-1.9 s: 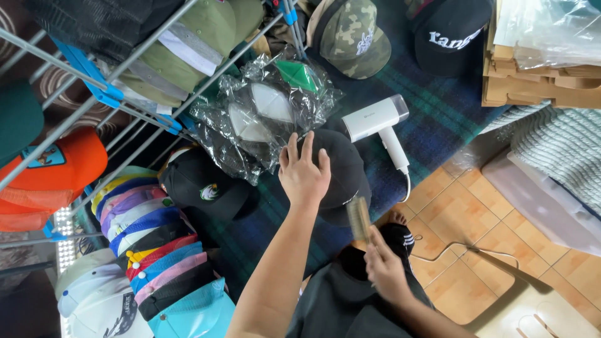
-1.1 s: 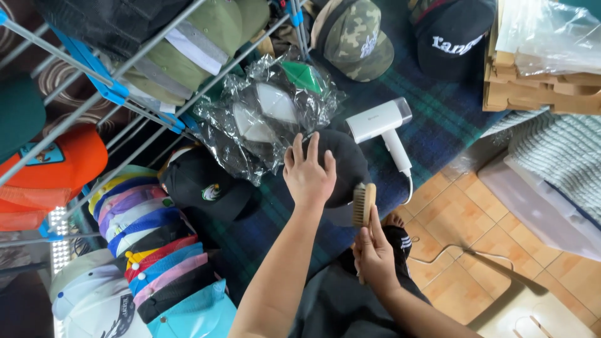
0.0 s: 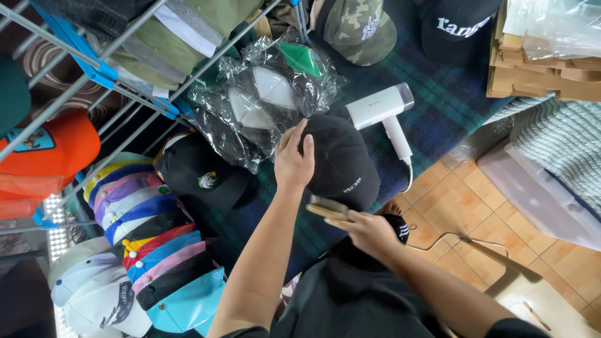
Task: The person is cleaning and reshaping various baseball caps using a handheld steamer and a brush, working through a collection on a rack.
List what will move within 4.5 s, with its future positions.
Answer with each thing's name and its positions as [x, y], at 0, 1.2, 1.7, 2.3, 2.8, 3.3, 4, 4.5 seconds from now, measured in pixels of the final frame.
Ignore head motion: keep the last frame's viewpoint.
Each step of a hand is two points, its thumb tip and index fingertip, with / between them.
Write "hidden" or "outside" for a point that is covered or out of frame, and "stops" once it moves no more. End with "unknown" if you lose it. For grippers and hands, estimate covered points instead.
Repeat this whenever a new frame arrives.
wooden brush: [332, 211] [381, 159] stops
white handheld steamer: [384, 112] [383, 113] [391, 94] [386, 79] [383, 79] [343, 90] [247, 161] [233, 208]
left hand: [305, 138]/[303, 124] [307, 141]/[301, 127] [313, 151]/[308, 139] [410, 170]/[401, 158] [406, 171]/[405, 167] [364, 205]/[364, 217] [351, 214]/[334, 211] [346, 224]/[336, 214]
right hand: [349, 227]/[337, 226] [390, 144]/[395, 143] [393, 129]/[392, 125] [400, 118]/[392, 111] [406, 122]/[395, 108] [381, 105]/[354, 92] [296, 135]/[266, 138] [250, 177]/[251, 172]

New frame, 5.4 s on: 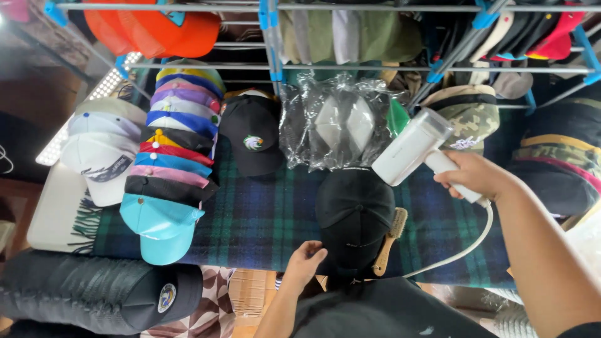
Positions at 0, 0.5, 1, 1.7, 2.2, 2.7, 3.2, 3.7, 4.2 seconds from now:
white handheld steamer: [418, 150] [440, 208] [436, 249] [313, 259] [330, 292] [385, 293] [408, 278] [434, 241] [441, 207]
left hand: [325, 250]/[323, 246] [321, 242]/[316, 245] [325, 236]/[326, 235] [304, 215]/[331, 236] [302, 213]/[320, 231] [315, 227]/[326, 233] [318, 237]/[320, 244] [319, 236]/[315, 243] [324, 243]/[325, 256]
right hand: [437, 182]/[433, 171] [433, 241]/[431, 234] [416, 278]/[419, 264] [330, 290]/[334, 271] [331, 320]/[344, 303] [352, 305]/[358, 305] [377, 290]/[381, 289] [410, 270]/[416, 261] [427, 229]/[428, 228]

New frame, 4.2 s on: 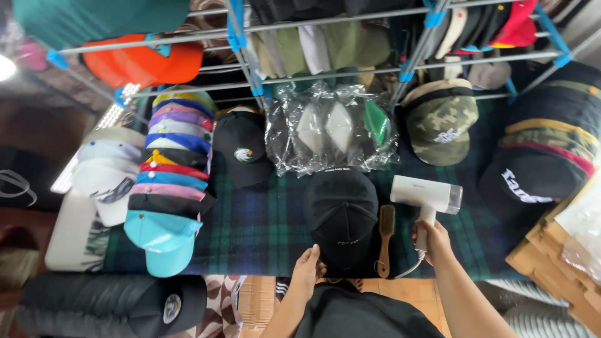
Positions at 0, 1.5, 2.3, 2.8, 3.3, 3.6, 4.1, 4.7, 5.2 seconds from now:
wooden brush: [386, 238] [384, 269] [372, 261] [349, 192] [291, 221] [319, 158] [363, 271] [312, 208] [286, 197]
left hand: [316, 244]/[319, 257] [320, 241]/[315, 250] [321, 242]/[320, 251] [321, 242]/[322, 251] [323, 242]/[325, 247] [316, 243]/[317, 252] [318, 242]/[309, 244] [316, 243]/[311, 246] [315, 243]/[310, 249]
right hand: [417, 223]/[418, 222] [398, 276]/[386, 278] [387, 264]/[380, 281] [376, 193]/[383, 198] [302, 206]/[321, 205] [328, 148]/[353, 166] [385, 277]/[377, 302] [336, 217]/[341, 221] [303, 198]/[304, 197]

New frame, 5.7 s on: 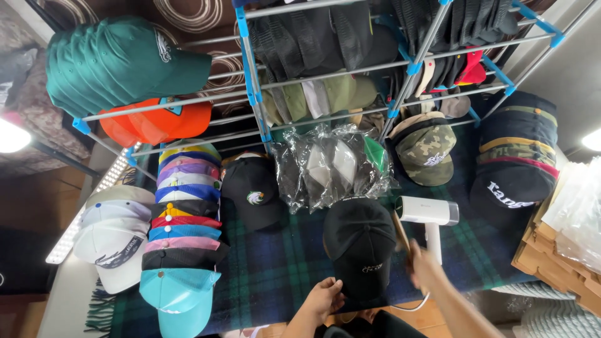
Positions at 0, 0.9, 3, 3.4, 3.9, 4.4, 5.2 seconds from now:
wooden brush: [402, 235] [403, 294] [401, 244] stops
black cap with round white logo: [360, 246] [360, 246] [360, 246] [362, 246] [388, 247] [414, 295] [369, 277]
left hand: [341, 279]/[336, 285] [317, 261]/[338, 279] [335, 263]/[336, 266] [343, 266]/[324, 233] [361, 266]/[335, 214] [374, 296]/[368, 292] [325, 263]/[343, 264]
right hand: [411, 239]/[407, 270] [421, 297]/[417, 297] [482, 310]/[426, 322] [402, 256]/[399, 233] [439, 240]/[427, 217] [438, 260]/[427, 253] [399, 250]/[384, 256]

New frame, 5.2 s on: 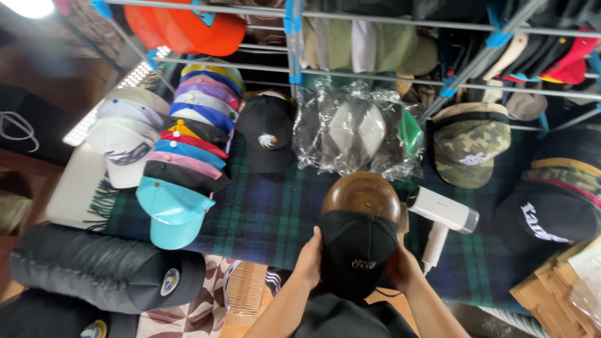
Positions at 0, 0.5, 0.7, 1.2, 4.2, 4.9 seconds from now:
black cap with round white logo: [356, 252] [288, 243] [247, 195] [144, 179] [265, 124] [265, 124]
black cap with green lettering: hidden hidden hidden hidden [485, 310] [494, 271]
stack of dark, white and mustard caps: hidden hidden hidden hidden [505, 258] [516, 240]
left hand: [316, 225]/[334, 231] [247, 234]/[254, 236] [207, 234]/[218, 222] [140, 223]/[143, 213] [270, 182]/[276, 188] [336, 246]/[335, 251]
right hand: [396, 237]/[379, 238] [329, 224]/[313, 226] [287, 192]/[270, 190] [249, 200]/[245, 201] [482, 337]/[510, 310] [493, 302]/[492, 295]

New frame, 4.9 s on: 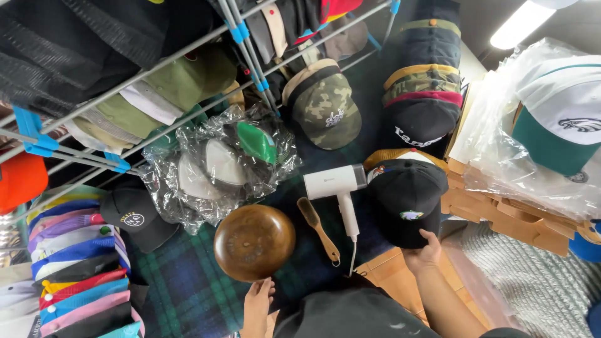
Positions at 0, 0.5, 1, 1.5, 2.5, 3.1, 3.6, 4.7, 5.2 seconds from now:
wooden brush: [317, 228] [317, 228] [317, 228] [317, 228] [317, 228] [302, 216] [267, 208] [242, 145] [227, 219]
black cap with green lettering: [408, 202] [409, 212] [330, 278] [269, 247] [267, 250] [274, 246] stops
stack of dark, white and mustard caps: [408, 164] [406, 166] [408, 193] stops
left hand: [268, 279]/[272, 281] [313, 261]/[319, 261] [349, 227]/[346, 217] [211, 238]/[213, 226] [225, 208]/[240, 211] [261, 288]/[270, 282] [254, 286]/[257, 280] [258, 292]/[257, 282] [262, 291]/[263, 290]
right hand: [419, 231]/[418, 222] [432, 252]/[425, 242] [350, 224]/[345, 226] [320, 227]/[318, 230] [323, 271]/[323, 277] [311, 226]/[317, 223] [299, 217]/[297, 213] [252, 150]/[254, 141] [262, 186]/[241, 197]

